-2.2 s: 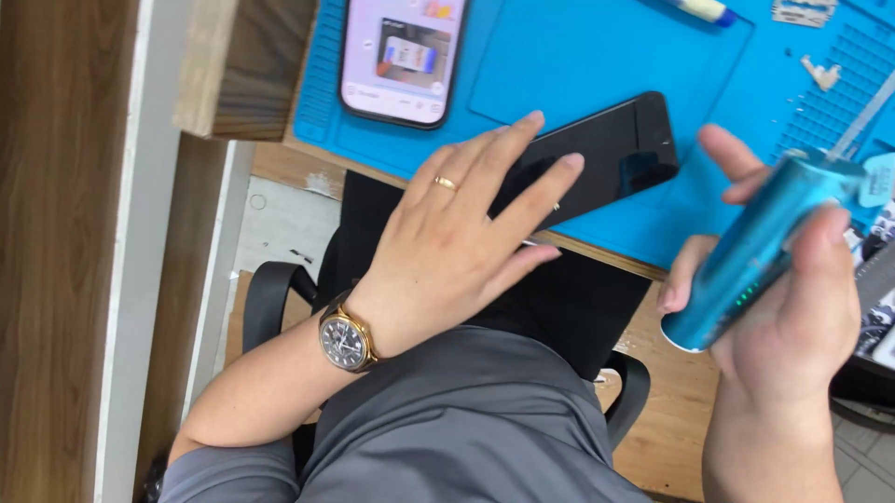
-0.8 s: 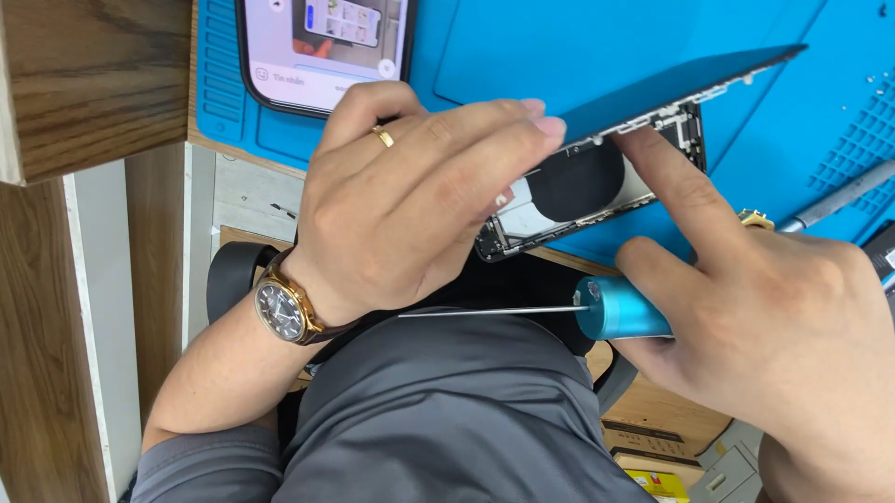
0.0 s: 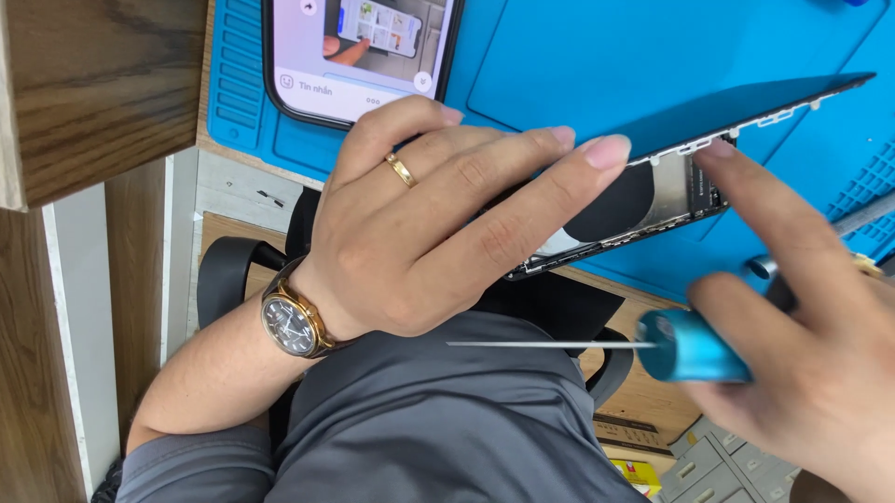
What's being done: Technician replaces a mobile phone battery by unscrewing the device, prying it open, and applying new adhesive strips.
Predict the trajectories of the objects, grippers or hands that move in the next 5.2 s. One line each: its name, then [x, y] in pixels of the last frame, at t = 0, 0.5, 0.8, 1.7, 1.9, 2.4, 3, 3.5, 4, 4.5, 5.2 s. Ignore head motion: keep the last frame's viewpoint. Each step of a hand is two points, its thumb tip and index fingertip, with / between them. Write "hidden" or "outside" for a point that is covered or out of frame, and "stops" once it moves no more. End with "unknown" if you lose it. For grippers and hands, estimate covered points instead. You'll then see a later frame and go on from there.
teal electric glue remover tool: [692, 347] [672, 325] [668, 321] [746, 329] [728, 330] [718, 336] [715, 334] [715, 334] [724, 335] [717, 323] [745, 353]
black phone with loose screen: [629, 189] [625, 186] [623, 184] [608, 187] [608, 191] [606, 197] [608, 199] [607, 198] [606, 198] [605, 200] [611, 185]
left hand: [557, 195]/[602, 154] [501, 203]/[596, 145] [482, 207]/[593, 145] [577, 325]/[577, 163] [573, 228]/[579, 165] [535, 205]/[579, 169] [536, 199]/[580, 172] [519, 197]/[581, 170] [516, 201]/[574, 170] [512, 188]/[571, 172] [548, 228]/[597, 198]
right hand: [667, 307]/[723, 312] [677, 289]/[710, 289] [674, 290]/[715, 292] [714, 366]/[743, 276] [684, 365]/[722, 286] [675, 366]/[712, 297] [674, 367]/[710, 294] [670, 366]/[705, 293] [681, 365]/[713, 291] [676, 350]/[712, 283] [700, 379]/[725, 300]

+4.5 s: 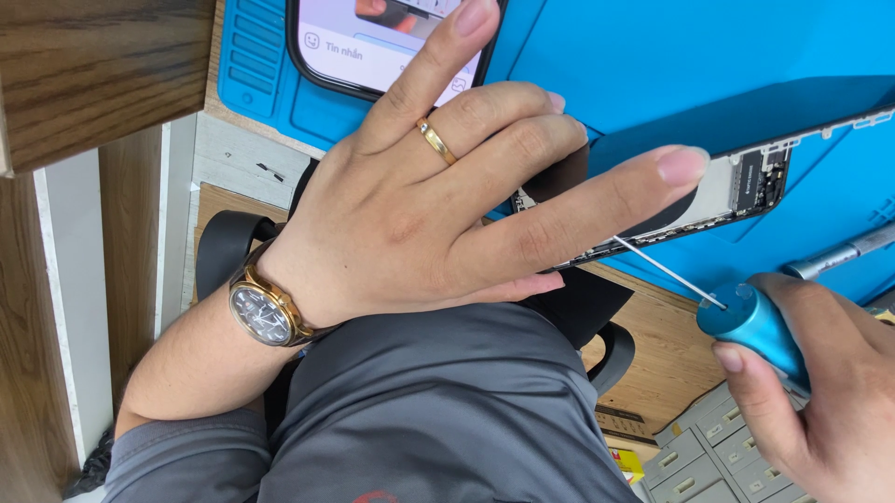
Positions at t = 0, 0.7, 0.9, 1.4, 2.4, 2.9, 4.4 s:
teal electric glue remover tool: [755, 328] [783, 361] [780, 362] [823, 396] [697, 469] outside [475, 440]
black phone with loose screen: [657, 193] [665, 177] [663, 172] [670, 168] [685, 174] stops
white adhesive scrap: hidden hidden hidden [656, 306] [691, 329] hidden [637, 347]
left hand: [574, 176]/[659, 160] [612, 222]/[685, 192] [613, 222]/[683, 188] [635, 248]/[696, 193] unknown
right hand: [710, 354]/[751, 286] [733, 386]/[763, 305] [735, 390]/[764, 308] [760, 402]/[754, 334] outside/[628, 407] outside [591, 375]/[560, 370]

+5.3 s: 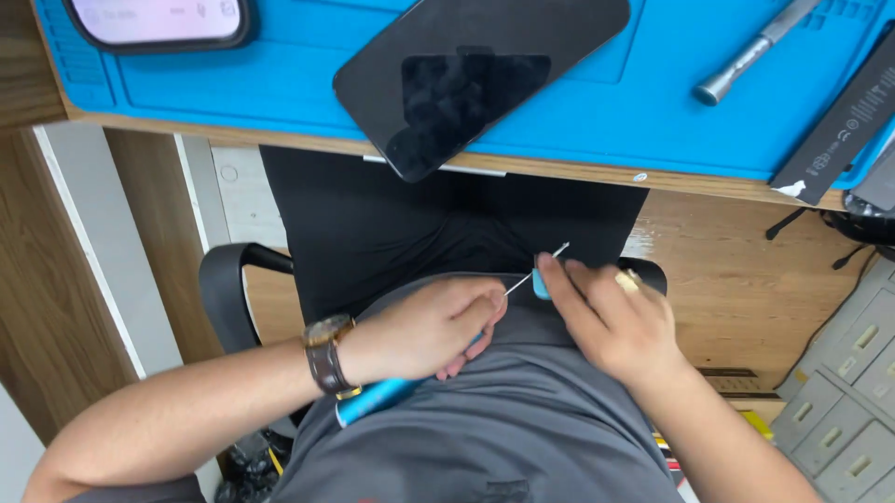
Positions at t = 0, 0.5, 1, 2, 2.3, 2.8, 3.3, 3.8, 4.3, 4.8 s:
teal electric glue remover tool: [399, 384] [385, 393] [459, 339] [540, 306] [647, 271] [793, 177] [760, 118] [721, 133] [701, 116] [722, 103]
black phone with loose screen: [475, 67] [475, 67] [475, 67] [475, 67] [475, 67] [496, 44] [494, 42] [490, 44] [491, 45] [485, 50]
light blue pry pick: [540, 284] [649, 266] hidden hidden hidden hidden hidden hidden hidden hidden
white adhesive scrap: [561, 250] [564, 275] [554, 255] hidden hidden hidden hidden hidden hidden hidden
left hand: [491, 301]/[490, 330] [497, 307]/[473, 349] [479, 296]/[473, 348] outside outside/[7, 350] [450, 130]/outside [454, 116]/[378, 131] [445, 116]/[368, 129] [443, 119]/[371, 128] [441, 128]/[366, 148]
right hand: [568, 272]/[546, 258] [696, 260]/[657, 243] outside [557, 337]/[496, 303] [702, 282]/[570, 249] unknown

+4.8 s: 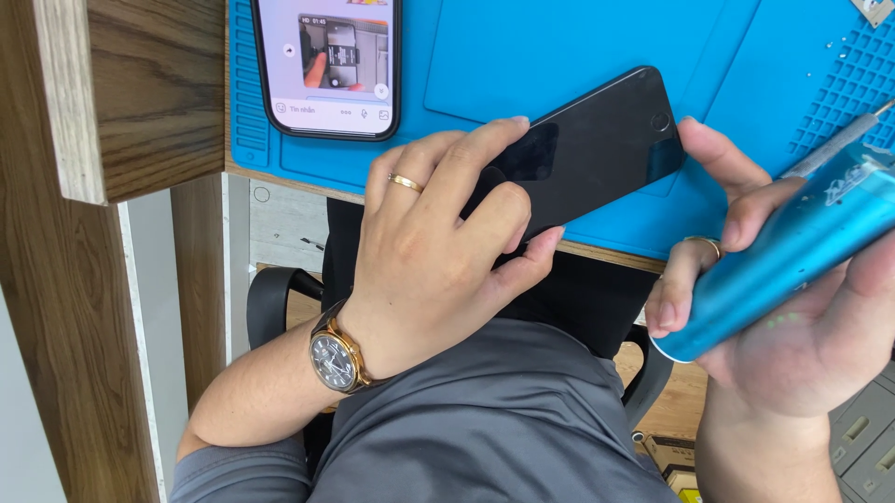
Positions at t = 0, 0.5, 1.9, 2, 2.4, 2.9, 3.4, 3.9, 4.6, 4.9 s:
teal electric glue remover tool: [783, 254] [776, 270] [687, 297] [690, 297] [701, 305] [685, 298] stops
black phone with loose screen: [573, 156] [579, 165] [562, 172] [559, 170] [561, 168] [559, 171] stops
left hand: [551, 221]/[498, 231] [556, 229]/[504, 222] [481, 254]/[487, 158] [487, 256]/[485, 156] [487, 249]/[484, 149] [480, 250]/[484, 152] [481, 254]/[482, 150] [481, 253]/[477, 158] [477, 247]/[477, 159] [471, 226]/[475, 159]
right hand: [879, 246]/[720, 240] [879, 246]/[748, 244] [650, 334]/[693, 266] [650, 337]/[693, 267] [667, 343]/[724, 246] [648, 332]/[682, 250] [644, 330]/[678, 258] stops

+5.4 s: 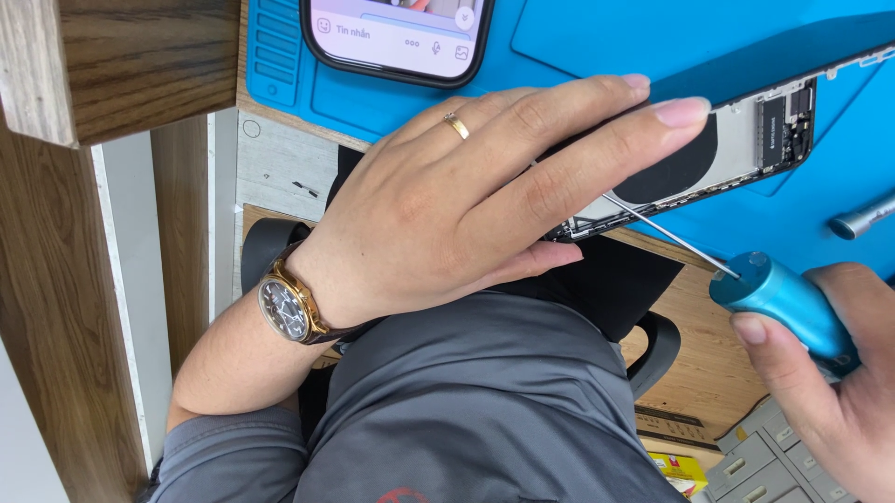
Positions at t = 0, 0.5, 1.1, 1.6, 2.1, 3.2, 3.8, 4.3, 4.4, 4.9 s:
left hand: [568, 214]/[653, 131] [570, 231]/[646, 126] [566, 227]/[656, 127] [557, 237]/[657, 123] [557, 232]/[654, 119] [548, 201]/[649, 118] [538, 199]/[651, 122] [556, 216]/[655, 122] [555, 221]/[657, 123] [557, 213]/[653, 122]
right hand: [729, 337]/[783, 260] [724, 339]/[774, 270] [714, 323]/[750, 261] [724, 329]/[765, 285] [736, 324]/[792, 294] [717, 328]/[756, 267] [721, 346]/[762, 273] [721, 332]/[757, 283] [722, 330]/[757, 275] [724, 338]/[760, 281]

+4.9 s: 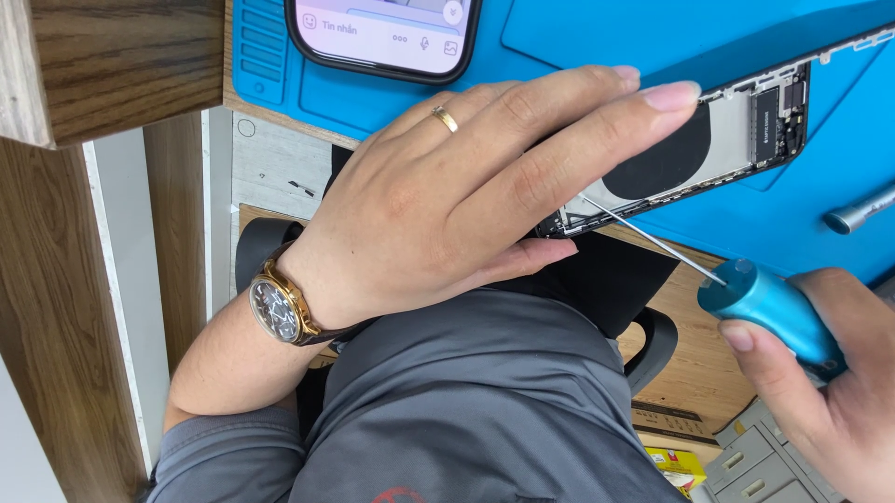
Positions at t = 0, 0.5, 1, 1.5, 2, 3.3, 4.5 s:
teal electric glue remover tool: [769, 312] [781, 304] [854, 319] [839, 390] [800, 406] outside hidden
black phone with loose screen: [673, 144] [678, 142] [703, 132] [795, 91] [871, 139] hidden hidden
white adhesive scrap: hidden hidden [651, 175] [550, 353] [577, 378] hidden hidden
left hand: [549, 211]/[641, 118] [548, 225]/[648, 109] [561, 227]/[659, 108] [636, 226]/[690, 134] [678, 241]/[684, 197] unknown
right hand: [717, 334]/[753, 277] [731, 329]/[780, 275] [818, 343]/[842, 279] [774, 419]/[810, 334] [818, 454]/[763, 368] outside [307, 389]/[290, 344]

